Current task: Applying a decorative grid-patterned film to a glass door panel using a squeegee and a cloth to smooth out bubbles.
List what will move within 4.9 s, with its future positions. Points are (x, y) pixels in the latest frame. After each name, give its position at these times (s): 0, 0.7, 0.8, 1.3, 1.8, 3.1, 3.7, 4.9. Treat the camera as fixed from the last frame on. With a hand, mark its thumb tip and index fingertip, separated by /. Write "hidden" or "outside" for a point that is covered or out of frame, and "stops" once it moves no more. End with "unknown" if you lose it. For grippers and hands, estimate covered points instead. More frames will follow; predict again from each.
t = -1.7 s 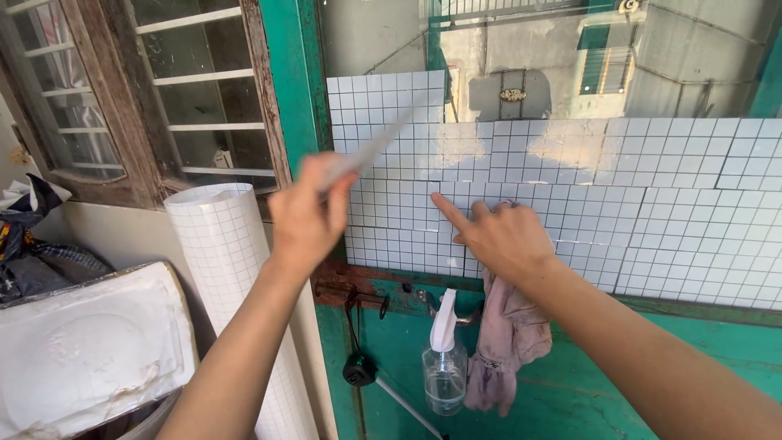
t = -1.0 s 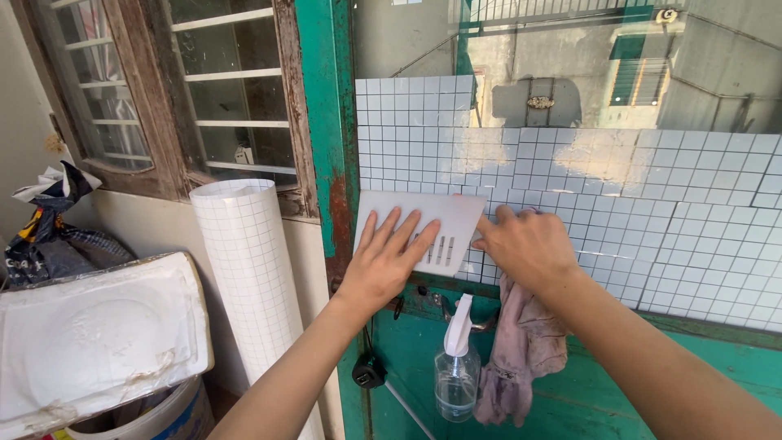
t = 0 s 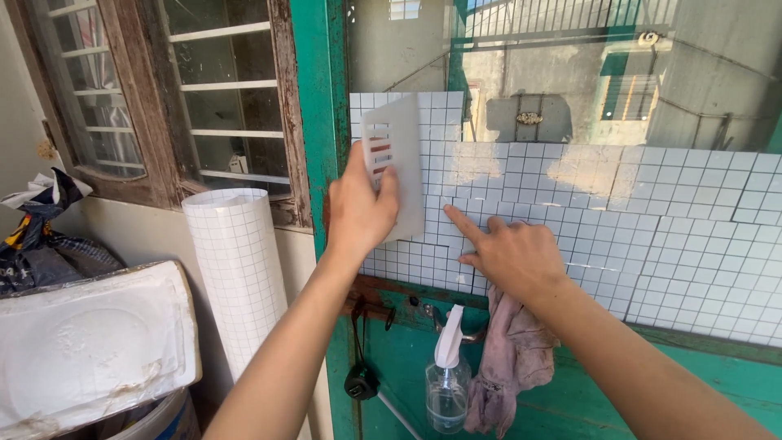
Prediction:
white slotted plastic squeegee: (395, 165) (342, 161) (335, 164) (348, 200) (362, 282) (361, 355) (362, 354) (362, 327)
pink cloth: (511, 351) (511, 354) (510, 355) (507, 354) (505, 362) (501, 367) (501, 367) (502, 360)
left hand: (385, 172)/(380, 145) (345, 172)/(336, 153) (338, 174)/(328, 154) (347, 208)/(339, 194) (340, 273)/(344, 267) (358, 323)/(371, 261) (358, 323)/(372, 261) (356, 298)/(365, 233)
right hand: (467, 259)/(453, 214) (466, 258)/(451, 212) (466, 258)/(451, 211) (468, 260)/(448, 221) (459, 284)/(439, 260) (459, 287)/(439, 263) (462, 287)/(444, 249) (466, 286)/(452, 236)

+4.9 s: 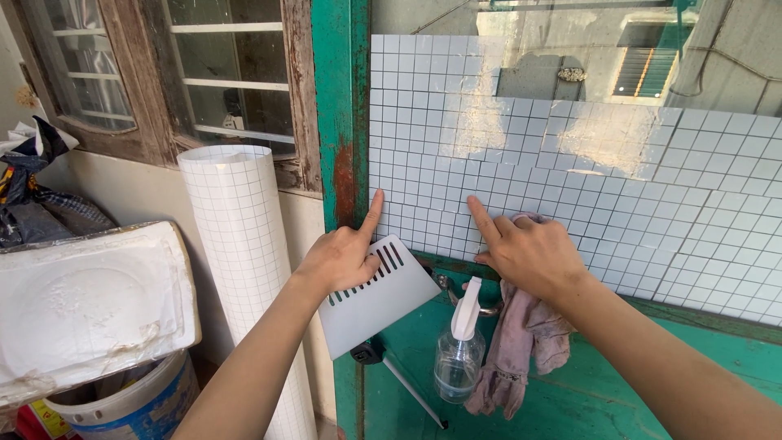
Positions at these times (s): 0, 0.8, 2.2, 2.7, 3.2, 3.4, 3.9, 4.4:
pink cloth: (519, 332) (528, 335) (526, 310) hidden hidden hidden hidden hidden
left hand: (369, 264)/(379, 197) (368, 263)/(379, 196) (361, 260)/(378, 194) (355, 261)/(369, 213) (462, 359)/(463, 318) (484, 359)/(502, 325) (502, 248)/(509, 190) (489, 250)/(507, 212)
right hand: (484, 256)/(473, 203) (486, 253)/(470, 220) (498, 245)/(497, 243) unknown

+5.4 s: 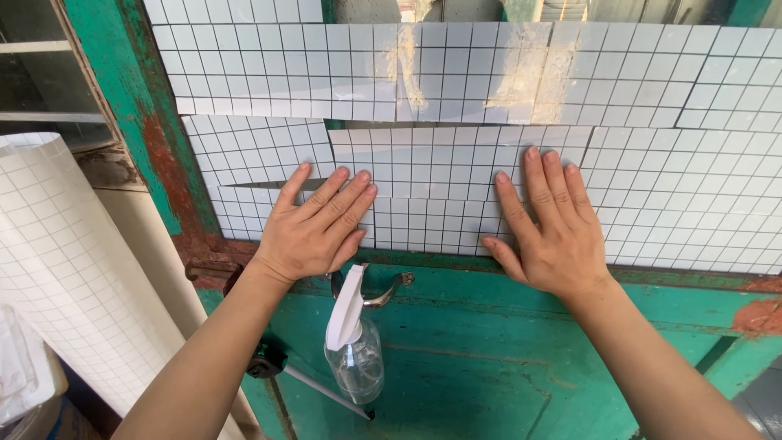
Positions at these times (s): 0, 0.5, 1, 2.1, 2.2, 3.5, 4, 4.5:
left hand: (365, 230)/(380, 192) (365, 233)/(380, 193) (430, 207)/(447, 177) (357, 205)/(361, 165) (364, 207)/(368, 166) (331, 247)/(364, 205) (351, 271)/(358, 227) (353, 265)/(359, 224)
right hand: (481, 240)/(498, 176) (483, 241)/(513, 173) (530, 198)/(540, 167) (534, 201)/(545, 170) (535, 200)/(543, 173) (523, 221)/(487, 197) (379, 250)/(369, 192) (375, 241)/(370, 184)

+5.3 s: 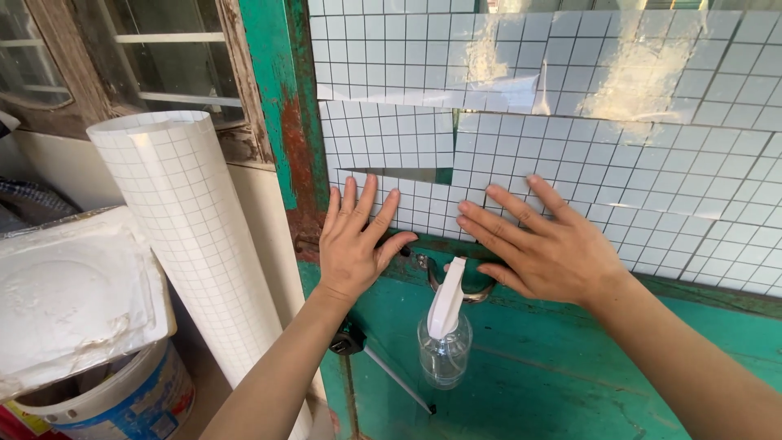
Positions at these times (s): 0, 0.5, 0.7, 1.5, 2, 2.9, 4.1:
left hand: (417, 234)/(397, 192) (416, 233)/(397, 196) (410, 223)/(395, 193) (432, 211)/(418, 150) (432, 211)/(417, 152) (424, 203)/(405, 151) (424, 203)/(410, 150)
right hand: (478, 273)/(457, 218) (478, 269)/(458, 217) (478, 270)/(457, 217) (472, 266)/(473, 187) (432, 196)/(434, 150) (429, 184)/(427, 135) (486, 180)/(492, 133)

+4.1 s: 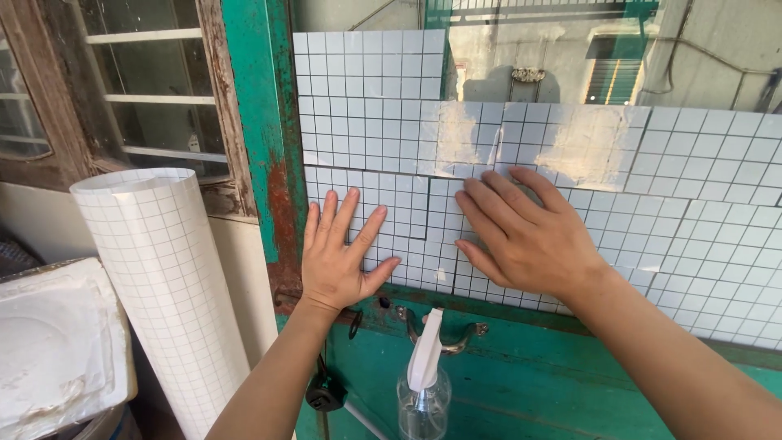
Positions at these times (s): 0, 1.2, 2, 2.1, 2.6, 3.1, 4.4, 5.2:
right hand: (457, 240)/(460, 198) (434, 228)/(441, 174) (503, 218)/(501, 171) (503, 224)/(497, 177) (500, 195)/(506, 143) (501, 198)/(504, 144) (685, 156)/(672, 146) (638, 279)/(664, 286)

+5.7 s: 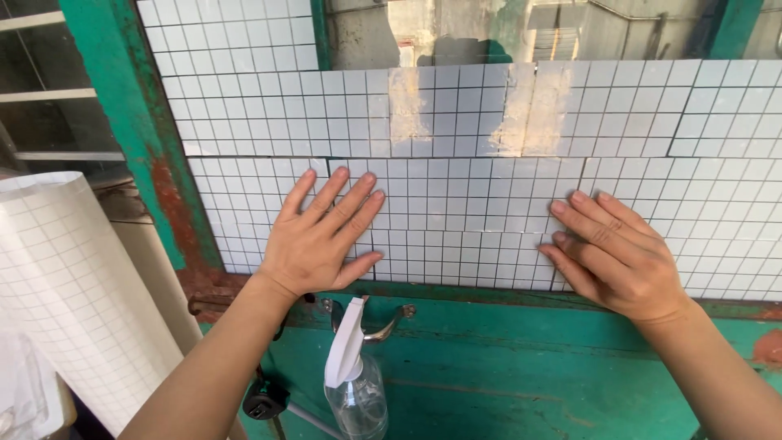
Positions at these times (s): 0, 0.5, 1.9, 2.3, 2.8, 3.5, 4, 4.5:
right hand: (541, 246)/(562, 247) (541, 246)/(541, 227) (505, 248)/(518, 242) (440, 251)/(434, 224) (443, 248)/(441, 230) (441, 248)/(437, 233) (440, 251)/(429, 233) (527, 231)/(531, 198)

